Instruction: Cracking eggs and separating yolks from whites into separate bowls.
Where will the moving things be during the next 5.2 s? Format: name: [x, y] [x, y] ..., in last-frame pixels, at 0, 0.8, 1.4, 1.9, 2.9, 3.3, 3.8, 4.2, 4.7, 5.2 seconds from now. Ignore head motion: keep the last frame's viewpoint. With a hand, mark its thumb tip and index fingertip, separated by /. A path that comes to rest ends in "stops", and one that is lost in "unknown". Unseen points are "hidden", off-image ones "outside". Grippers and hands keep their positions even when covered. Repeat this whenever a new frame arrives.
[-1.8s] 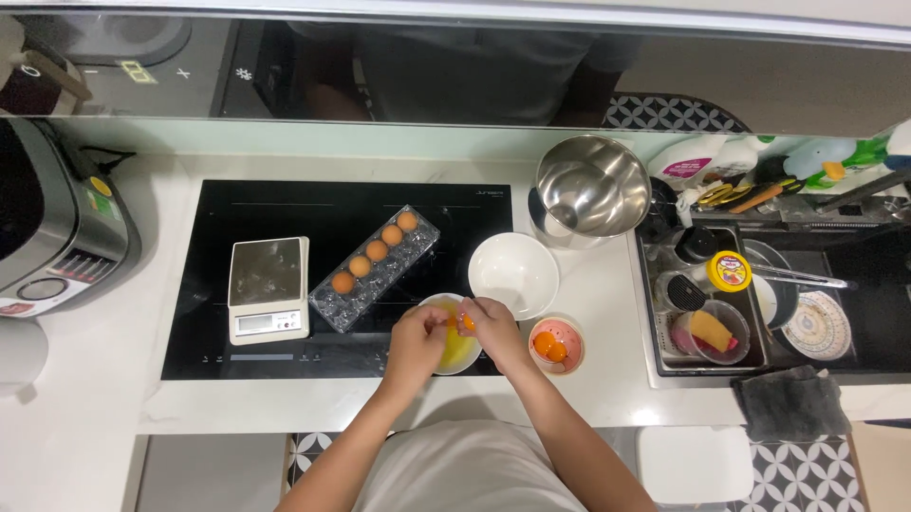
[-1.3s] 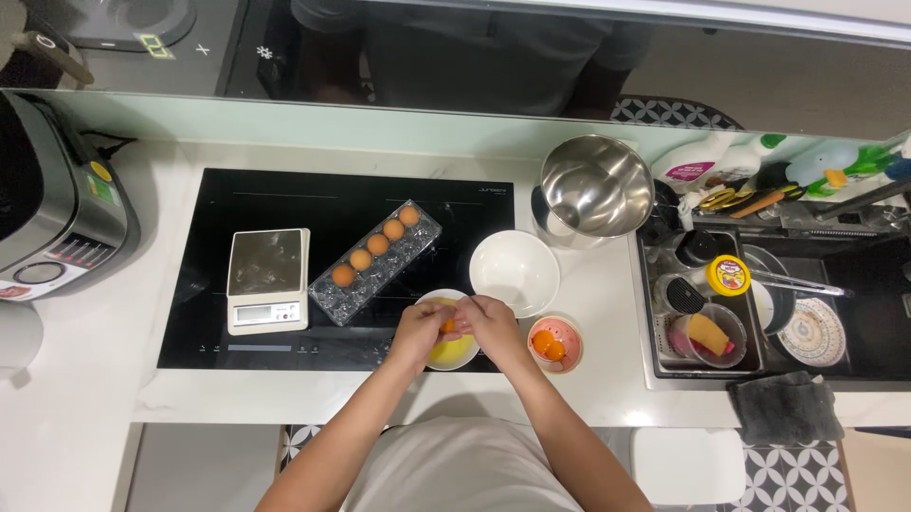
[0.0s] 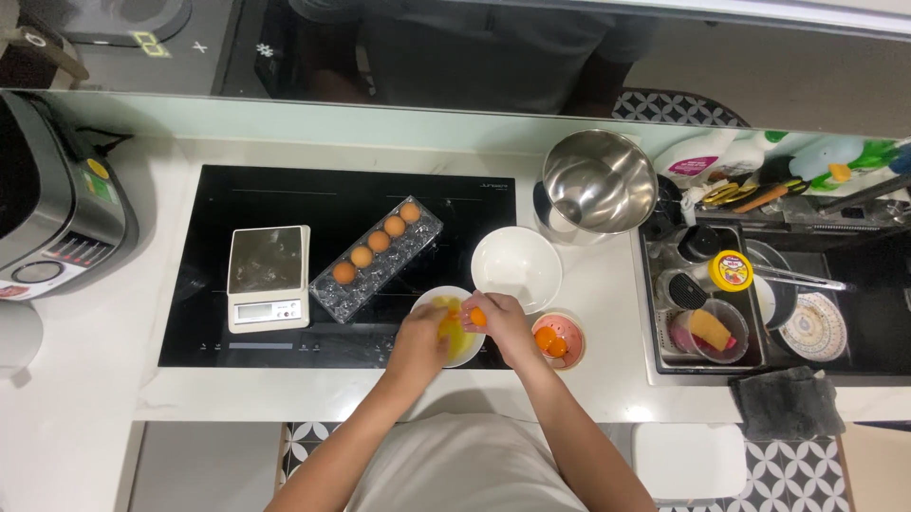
orange egg yolk: [477, 316] [448, 329] [454, 324] [459, 320] [546, 344] hidden hidden hidden hidden hidden
orange egg yolk: [453, 313] hidden hidden hidden [456, 318] [464, 331] [464, 328] stops
left hand: [441, 320]/[443, 307] [450, 310]/[456, 314] [439, 329]/[445, 317] [439, 326]/[443, 314] [446, 306]/[441, 315] [465, 309]/[467, 316] [450, 325]/[452, 318] [439, 330]/[445, 313] [447, 314]/[455, 316] [447, 321]/[448, 321]
right hand: [477, 292]/[464, 306] [462, 300]/[457, 313] [463, 298]/[449, 309] [466, 298]/[452, 305] [558, 315]/[558, 333] [542, 304]/[533, 306] [464, 299]/[461, 315] [467, 295]/[452, 308] [469, 295]/[463, 313] [461, 297]/[457, 314]

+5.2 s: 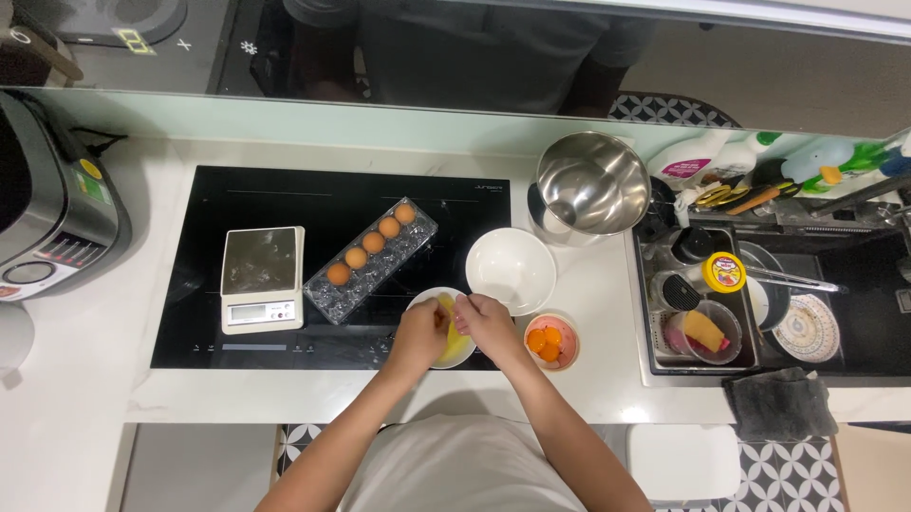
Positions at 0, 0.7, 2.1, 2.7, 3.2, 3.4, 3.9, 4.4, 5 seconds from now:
orange egg yolk: [465, 320] [466, 318] [479, 318] [444, 325] [448, 323] [450, 322] [492, 313] [545, 337] hidden
orange egg yolk: hidden hidden hidden hidden hidden hidden [435, 318] [453, 327] [453, 324]
left hand: [445, 320]/[446, 320] [443, 321]/[448, 311] [444, 327]/[442, 317] [440, 310]/[452, 313] [434, 323]/[440, 310] [433, 323]/[438, 311] [420, 306]/[425, 303] [448, 309]/[449, 315] [448, 323]/[447, 318]
right hand: [459, 296]/[455, 313] [468, 292]/[453, 304] [476, 296]/[465, 306] [462, 296]/[455, 310] [457, 299]/[445, 312] [457, 297]/[445, 309] [498, 287]/[480, 303] [559, 314]/[560, 333] [467, 299]/[459, 312]

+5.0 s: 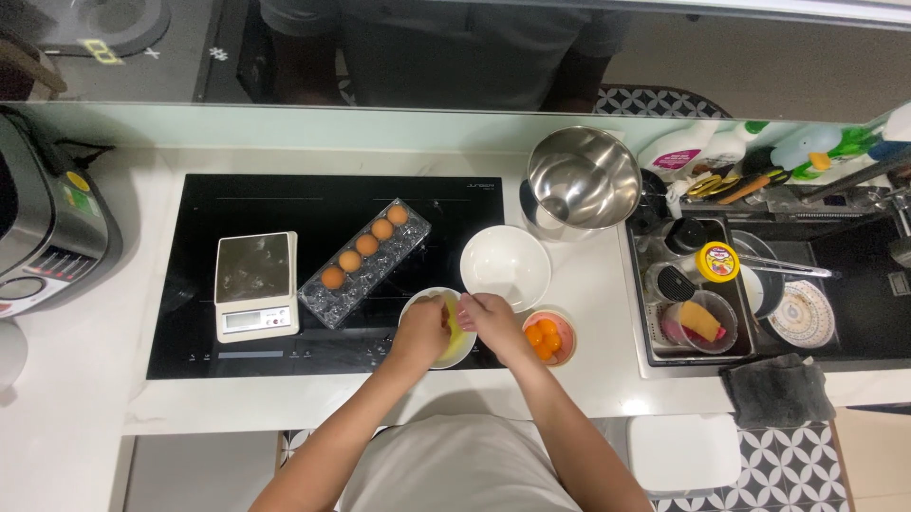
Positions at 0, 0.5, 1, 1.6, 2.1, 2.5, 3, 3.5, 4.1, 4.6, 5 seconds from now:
left hand: [447, 321]/[446, 316] [433, 328]/[441, 307] [422, 327]/[427, 304] [439, 307]/[449, 310] [433, 324]/[436, 314] [434, 322]/[434, 315] [438, 306]/[450, 311] [437, 316]/[440, 313] [432, 323]/[437, 310] [430, 324]/[435, 307] [435, 306]/[449, 309]

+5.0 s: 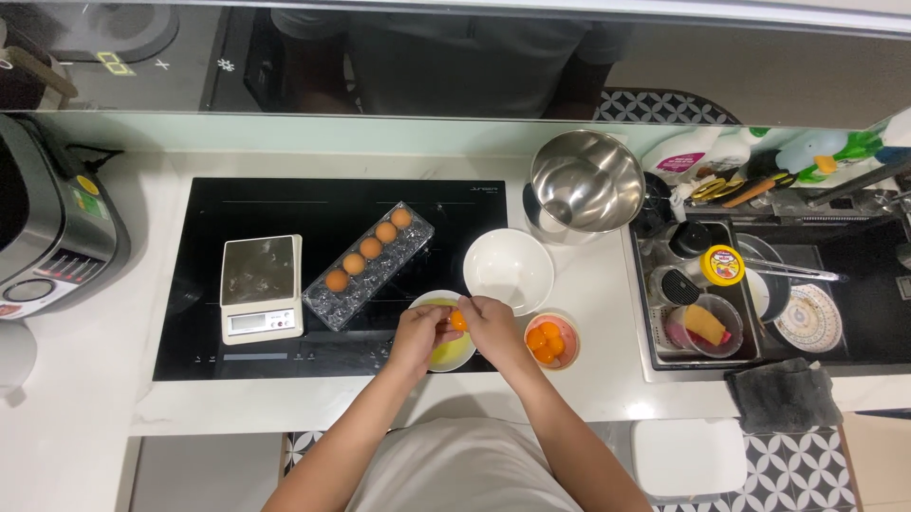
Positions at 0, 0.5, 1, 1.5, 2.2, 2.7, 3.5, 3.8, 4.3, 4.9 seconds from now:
orange egg yolk: [457, 320] [434, 319] [479, 323] [544, 337] hidden hidden hidden hidden hidden hidden
left hand: [440, 309]/[454, 313] [446, 321]/[448, 318] [448, 319]/[453, 309] [418, 336]/[435, 314] [405, 307]/[402, 317] [606, 376]/[598, 388] [857, 349]/[857, 358] [824, 300]/[834, 306] [796, 238]/[781, 243] [792, 245]/[750, 229]
right hand: [463, 298]/[466, 314] [465, 303]/[453, 317] [490, 299]/[471, 312] [568, 317]/[554, 327] [611, 391]/[582, 383] outside/[860, 511] [835, 258]/[844, 259] [755, 235]/[759, 226] [835, 238]/[812, 250] [830, 227]/[798, 226]

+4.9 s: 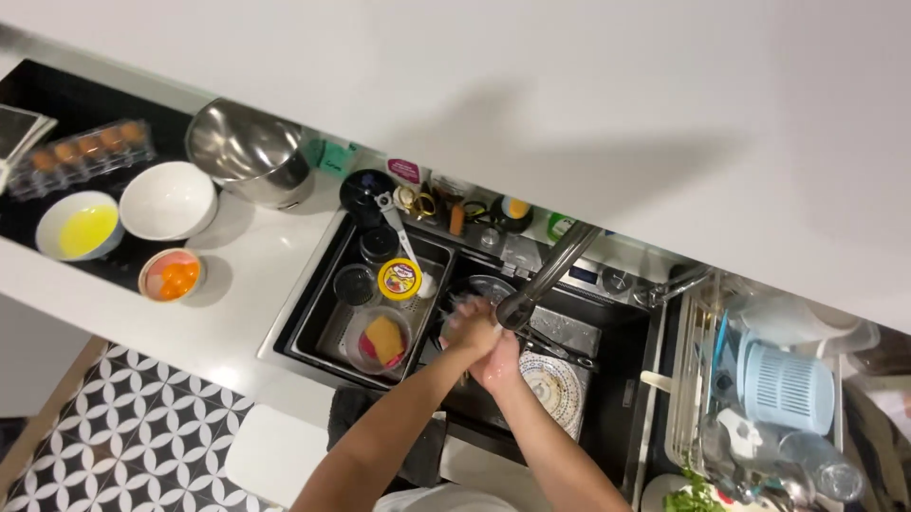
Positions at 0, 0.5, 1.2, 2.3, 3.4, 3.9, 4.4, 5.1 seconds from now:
blue hand towel: [630, 234] [630, 234] [630, 234] [630, 234] [630, 234] [630, 234] [630, 234] [720, 323]
left hand: [509, 327]/[490, 300] [510, 332]/[495, 300] [474, 317]/[482, 323] [491, 368]/[486, 367] [468, 354]/[475, 344] [476, 364]/[469, 347] [546, 378]/[552, 367] [756, 373]/[755, 290]
right hand: [506, 310]/[482, 298] [504, 308]/[478, 292] [483, 306]/[483, 316] [477, 324]/[469, 325] [520, 285]/[512, 288] [527, 299]/[511, 305] [672, 231]/[686, 221] [724, 285]/[723, 252]

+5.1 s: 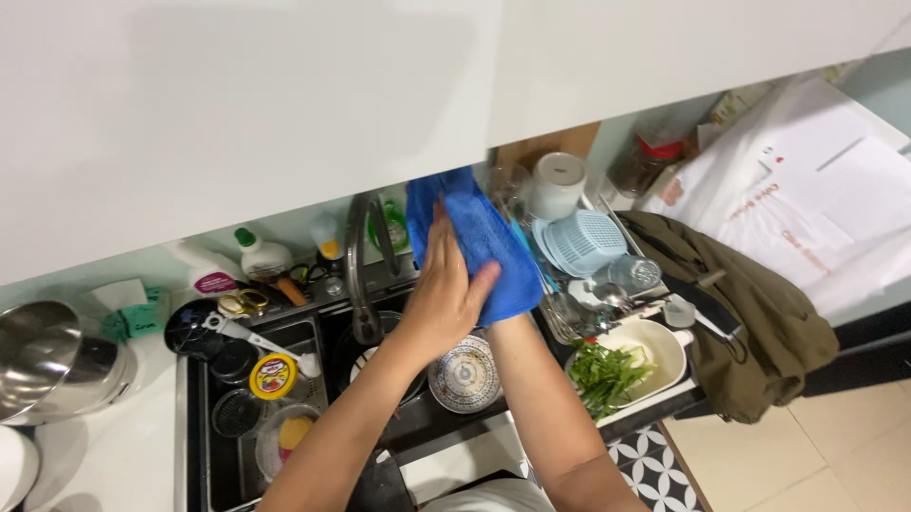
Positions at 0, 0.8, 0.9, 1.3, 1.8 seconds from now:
blue hand towel: [478, 242] [445, 246] [448, 237] [472, 218] [480, 203]
left hand: [486, 260]/[463, 209] [492, 270]/[456, 218] [457, 243]/[441, 211] [488, 285]/[490, 264] [501, 323]/[460, 299]
right hand: [468, 216]/[451, 196] [433, 255]/[445, 211] [433, 277]/[447, 224] [480, 248]/[470, 215] [476, 252]/[462, 254]

